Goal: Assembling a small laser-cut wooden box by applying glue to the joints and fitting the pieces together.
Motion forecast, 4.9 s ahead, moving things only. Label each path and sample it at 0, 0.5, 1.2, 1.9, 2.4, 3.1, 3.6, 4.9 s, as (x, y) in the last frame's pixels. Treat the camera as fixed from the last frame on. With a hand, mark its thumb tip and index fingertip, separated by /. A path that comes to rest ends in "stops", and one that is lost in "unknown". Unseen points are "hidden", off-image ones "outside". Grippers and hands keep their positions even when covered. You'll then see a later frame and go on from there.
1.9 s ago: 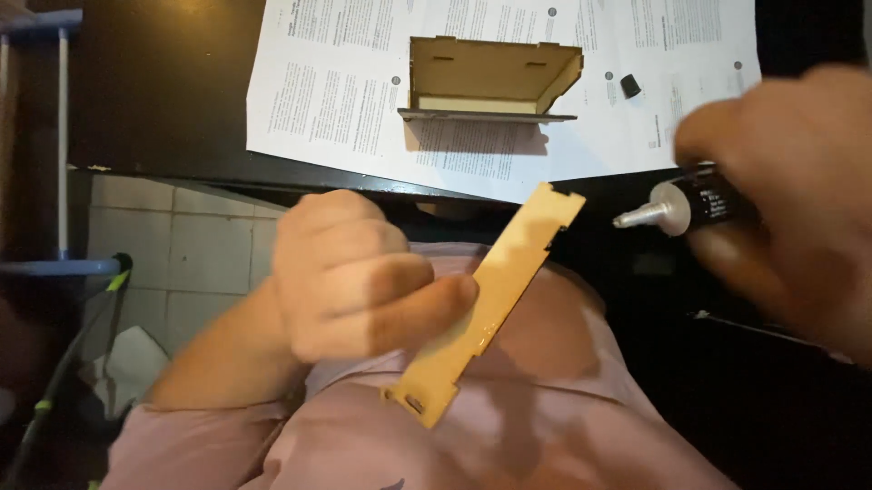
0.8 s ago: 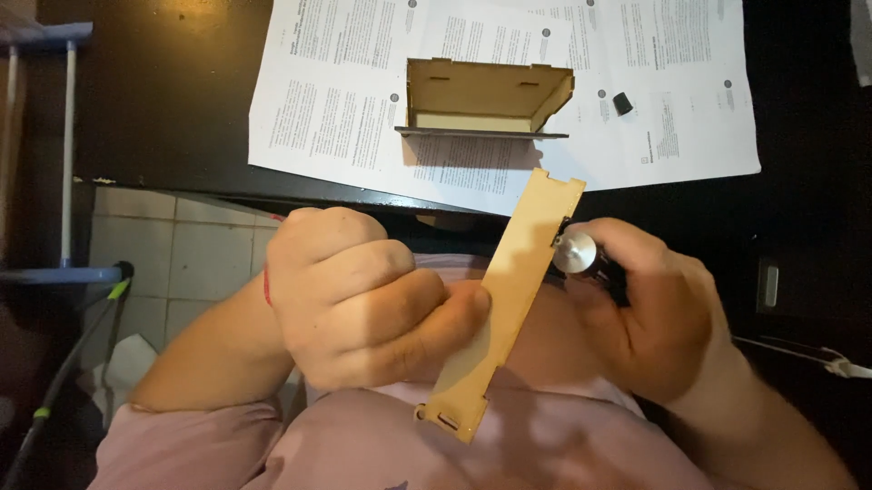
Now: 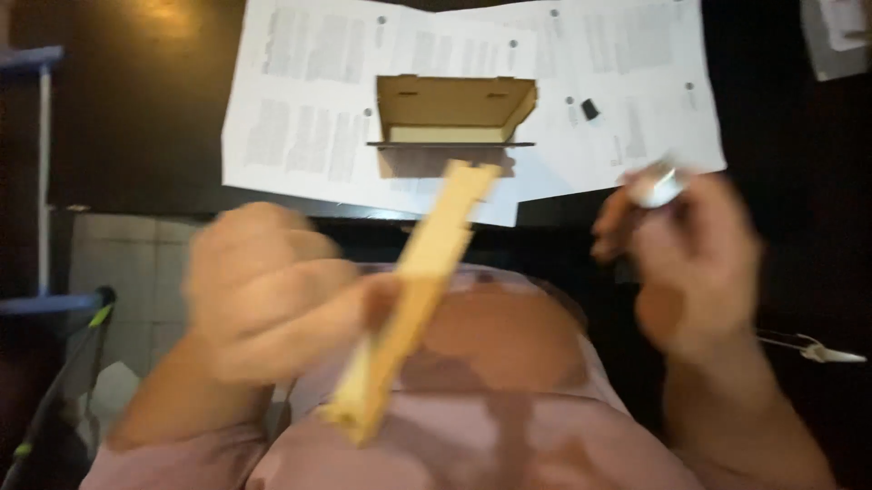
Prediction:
Unipox glue tube: (661, 191) (652, 158) (625, 137) (606, 150) (583, 166) (583, 166) (583, 166) hidden
narrow notched wooden strip: (416, 297) (270, 264) (331, 211) (441, 165) (486, 126) (483, 88) (470, 90) (455, 90)
left hand: (375, 303)/(387, 288) (274, 247)/(260, 234) (359, 215)/(331, 222) (451, 184)/(454, 167) (467, 191)/(456, 177) (345, 90)/(349, 63) (358, 101)/(359, 71) (364, 106)/(370, 83)
right hand: (644, 222)/(634, 184) (632, 171)/(640, 135) (622, 150)/(629, 133) (475, 197)/(490, 157) (502, 136)/(518, 124) (495, 98)/(502, 81) (479, 101)/(486, 82) (478, 103)/(479, 77)

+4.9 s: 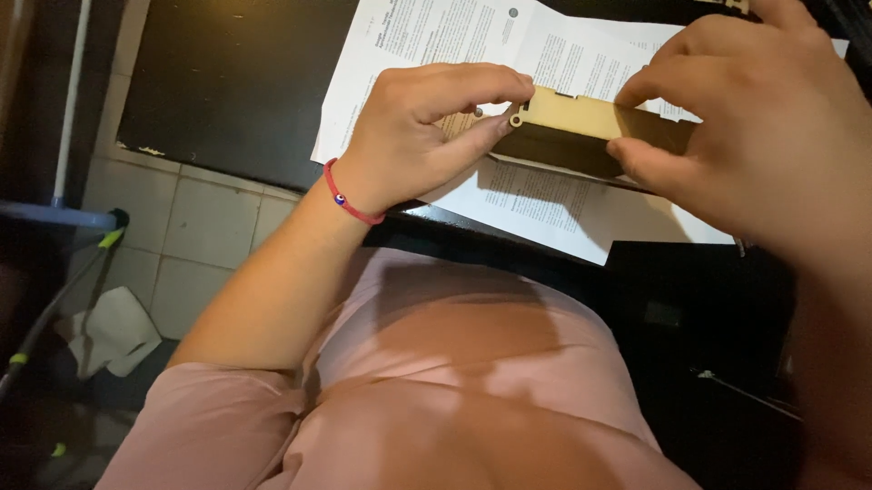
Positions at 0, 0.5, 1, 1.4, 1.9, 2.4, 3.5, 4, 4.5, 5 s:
narrow notched wooden strip: (606, 120) (605, 117) (606, 118) (606, 119) (603, 118) (596, 120) (639, 113) (648, 127) (656, 127) (645, 130)
laser-cut wooden box: (579, 151) (581, 150) (582, 149) (584, 150) (583, 153) (578, 151) (634, 138) (638, 157) (638, 158) (629, 161)
left hand: (499, 114)/(523, 95) (512, 127)/(522, 76) (523, 137)/(519, 99) (519, 128)/(522, 99) (521, 129)/(519, 97) (519, 135)/(516, 101) (573, 99)/(567, 83) (664, 136)/(649, 132) (665, 131)/(639, 138) (664, 128)/(652, 126)
right hand: (618, 136)/(628, 108) (622, 136)/(627, 103) (621, 136)/(633, 119) (616, 139)/(641, 127) (616, 138)/(638, 124) (613, 139)/(613, 113) (699, 170)/(719, 119) (678, 163)/(702, 136) (694, 157)/(699, 136) (673, 151)/(681, 141)

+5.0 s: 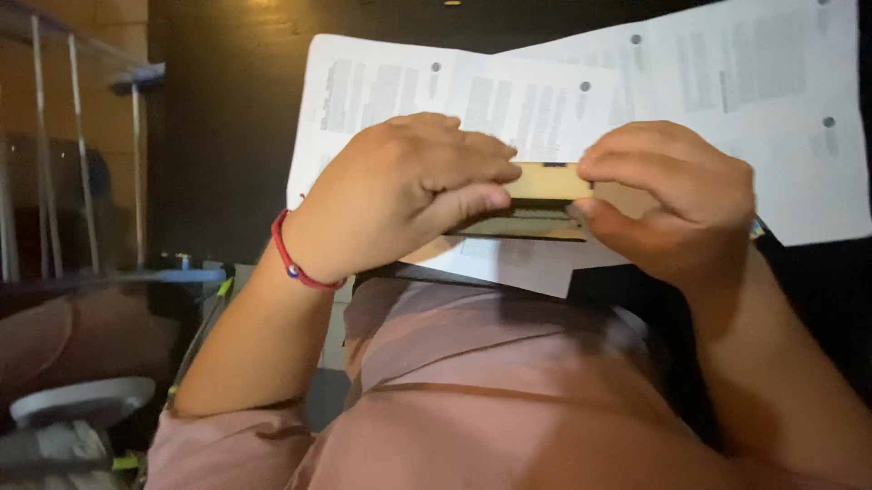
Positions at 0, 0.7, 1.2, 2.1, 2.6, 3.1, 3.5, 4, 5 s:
narrow notched wooden strip: (523, 181) (512, 179) (503, 167) (462, 169) (416, 168) (418, 165) (419, 168) (412, 168) (495, 172)
laser-cut wooden box: (515, 212) (503, 206) (499, 195) (455, 189) (433, 195) (430, 192) (432, 192) (423, 194) (494, 190)
left hand: (506, 194)/(516, 182) (430, 158)/(433, 171) (376, 137)/(426, 134) (429, 197)/(420, 149) (428, 197)/(419, 152) (427, 194)/(416, 154) (430, 192)/(415, 153) (415, 216)/(394, 139) (410, 173)/(411, 164)
right hand: (575, 186)/(585, 173) (590, 186)/(601, 166) (587, 175)/(600, 159) (473, 186)/(471, 179) (440, 184)/(431, 182) (437, 163)/(440, 176) (436, 179)/(431, 174) (441, 182)/(426, 168) (568, 184)/(571, 168)

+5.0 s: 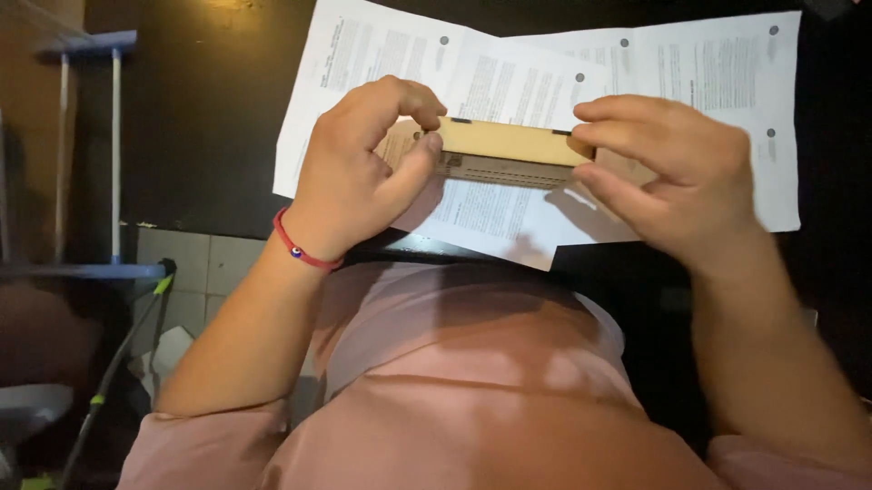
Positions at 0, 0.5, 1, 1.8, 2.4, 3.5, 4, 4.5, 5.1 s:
narrow notched wooden strip: (510, 142) (520, 141) (521, 138) (514, 138) (483, 57) hidden hidden hidden hidden
laser-cut wooden box: (507, 159) (519, 158) (520, 156) (515, 159) (503, 107) (584, 161) (603, 136) (619, 122) (634, 62)
left hand: (427, 137)/(429, 128) (487, 146)/(491, 131) (495, 137)/(479, 138) (489, 162)/(518, 104) (472, 112)/(483, 7) (486, 192)/(475, 141) (498, 188)/(482, 164) (514, 203)/(502, 174) (502, 214)/(479, 187)
right hand: (574, 159)/(577, 143) (569, 157)/(567, 151) (565, 156)/(571, 140) (546, 170)/(630, 74) (532, 201)/(621, 49) (632, 218)/(704, 199) (668, 239)/(713, 173) (700, 240)/(753, 180) (707, 249)/(755, 237)

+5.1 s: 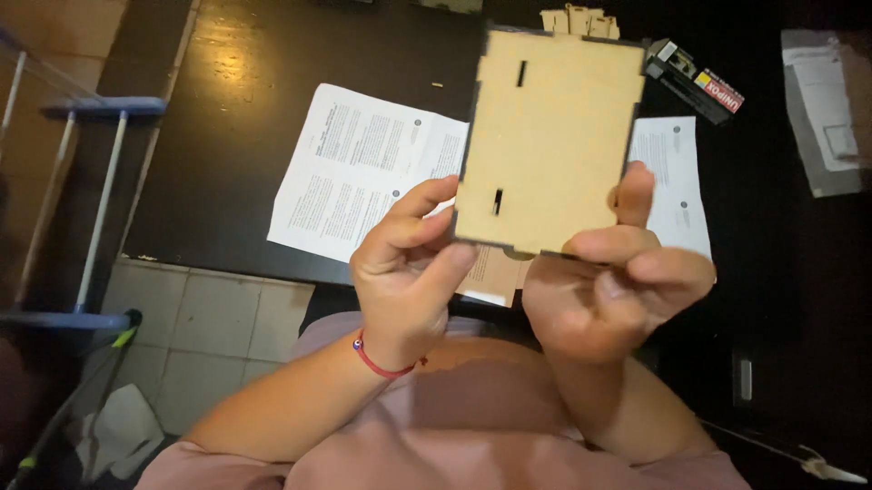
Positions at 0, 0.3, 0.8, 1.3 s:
laser-cut wooden box: (550, 143) (525, 154) (506, 175) (495, 206)
left hand: (464, 248)/(446, 223) (463, 241)/(440, 249) (444, 219)/(421, 164) (434, 213)/(406, 164)
right hand: (615, 276)/(642, 264) (584, 241)/(663, 200) (534, 231)/(575, 170) (522, 262)/(565, 221)

